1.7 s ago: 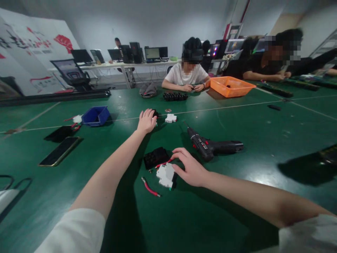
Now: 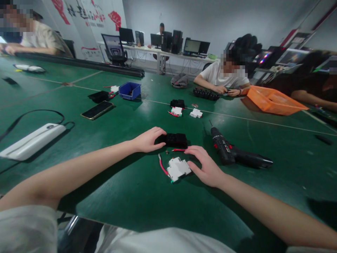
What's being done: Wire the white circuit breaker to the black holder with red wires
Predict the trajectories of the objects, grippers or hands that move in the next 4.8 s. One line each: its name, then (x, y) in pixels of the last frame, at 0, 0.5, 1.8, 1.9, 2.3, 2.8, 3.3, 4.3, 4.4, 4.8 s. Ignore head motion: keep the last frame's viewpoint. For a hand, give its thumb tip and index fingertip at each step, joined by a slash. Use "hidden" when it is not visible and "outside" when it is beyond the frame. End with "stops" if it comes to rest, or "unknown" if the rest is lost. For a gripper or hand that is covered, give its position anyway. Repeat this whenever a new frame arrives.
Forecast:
white circuit breaker with orange switch: (178, 169) (178, 169) (178, 169) (178, 169) (178, 169) (179, 171) (179, 167) (180, 163) (180, 162) (180, 159)
black holder: (174, 140) (176, 142) (178, 141) (182, 141) (191, 145) (191, 145) (191, 145) (193, 145) (194, 145) (196, 144)
short red wire: (179, 150) (179, 150) (193, 157) (187, 157) (189, 152) (197, 145) (194, 139) (199, 141) (200, 140) (202, 139)
left hand: (165, 144)/(167, 137) (163, 145)/(169, 139) (167, 144)/(171, 138) (170, 143)/(174, 137) (173, 137)/(178, 135) (174, 186)/(188, 164) (175, 186)/(188, 156) (172, 176)/(189, 155) (171, 173)/(189, 155) (171, 163)/(191, 156)
right hand: (189, 162)/(184, 154) (187, 160)/(185, 156) (201, 164)/(199, 163) (198, 164)/(196, 163) (199, 160)/(197, 159) (206, 152)/(204, 150) (199, 156)/(196, 144) (203, 155)/(198, 147) (204, 155)/(199, 146) (205, 154)/(203, 139)

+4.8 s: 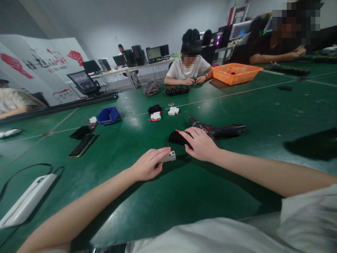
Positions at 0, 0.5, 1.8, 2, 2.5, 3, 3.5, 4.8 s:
small metal screw: hidden hidden hidden hidden hidden (150, 147) (151, 149) (179, 146)
left hand: (161, 164)/(172, 151) (141, 154)/(150, 148) (147, 144)/(151, 143) (147, 144)/(149, 143) (147, 144)/(146, 146) (150, 147)/(149, 148) (151, 149)/(151, 151) (153, 153)/(158, 150)
right hand: (187, 144)/(179, 131) (186, 162)/(180, 163) (185, 163)/(176, 162) stops

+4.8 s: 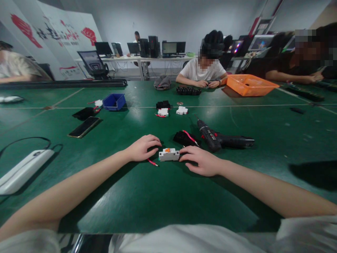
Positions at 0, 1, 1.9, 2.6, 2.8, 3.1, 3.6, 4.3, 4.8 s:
short red wire: (152, 162) (150, 155) (137, 140) hidden hidden hidden hidden hidden hidden
left hand: (157, 149)/(162, 147) (157, 142)/(158, 147) (151, 131)/(146, 137) (160, 148)/(155, 150) (156, 142)/(151, 147) (155, 144)/(150, 149) (156, 146)/(151, 150) stops
right hand: (188, 165)/(180, 163) (189, 163)/(187, 165) stops

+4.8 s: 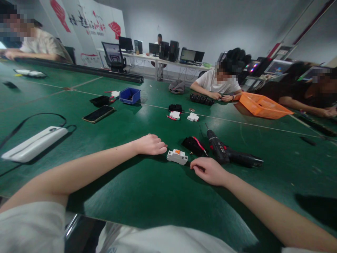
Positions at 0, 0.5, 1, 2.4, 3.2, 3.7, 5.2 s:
left hand: (164, 147)/(161, 148) (165, 148)/(160, 149) (165, 149)/(160, 150) (164, 150)/(163, 150) (165, 151)/(162, 152) (165, 151)/(163, 151) (163, 132)/(163, 133)
right hand: (195, 168)/(191, 170) (195, 168)/(191, 170) (195, 168)/(191, 170) (195, 168)/(191, 170) (194, 168)/(191, 169) (195, 168)/(191, 170) (191, 167)/(183, 164)

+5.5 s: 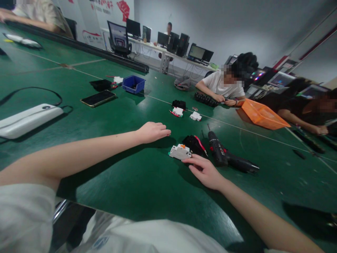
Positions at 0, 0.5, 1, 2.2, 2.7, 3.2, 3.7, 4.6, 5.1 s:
white circuit breaker with orange switch: (180, 153) (180, 153) (181, 151) (188, 156) (195, 155) (192, 156) (191, 156) (187, 157) (187, 158)
short red wire: hidden hidden (167, 146) (170, 150) (176, 154) (176, 154) (176, 155) stops
left hand: (168, 135)/(168, 134) (167, 138)/(164, 137) (166, 146)/(164, 145) (170, 150)/(171, 148) (175, 156)/(178, 156) (175, 153)/(176, 152) (174, 155)/(176, 154) stops
right hand: (190, 165)/(182, 162) (190, 166)/(182, 163) (190, 165)/(183, 162) (195, 162)/(188, 157) (207, 158)/(200, 156) (204, 159)/(198, 158) (202, 158)/(196, 158) (197, 162)/(192, 159) (198, 164)/(194, 163)

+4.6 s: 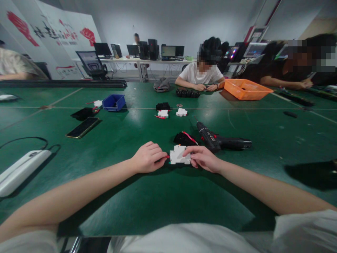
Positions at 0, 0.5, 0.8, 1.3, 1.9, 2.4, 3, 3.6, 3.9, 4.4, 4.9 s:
white circuit breaker with orange switch: (180, 155) (179, 156) (179, 155) (176, 153) (176, 154) (177, 158) (176, 156) (177, 156) (177, 155) (174, 149) (173, 148)
black and red cordless drill: (219, 141) (219, 141) (219, 141) (219, 141) (219, 141) (219, 141) (213, 140) (209, 139) stops
left hand: (165, 158)/(166, 156) (166, 159)/(167, 158) (165, 158)/(167, 156) (164, 154)/(166, 153) (166, 157)/(169, 151) (165, 157)/(169, 154) (165, 155)/(169, 150) (165, 156)/(170, 150) (166, 155)/(170, 150) (163, 150)/(166, 145) (164, 150)/(166, 145)
right hand: (189, 157)/(184, 156) (189, 158)/(186, 159) (189, 160)/(185, 160) (187, 166)/(182, 163) (186, 167)/(183, 167) (195, 172)/(182, 167) (216, 137)/(214, 134) (213, 149)/(209, 130) (208, 148)/(210, 128) stops

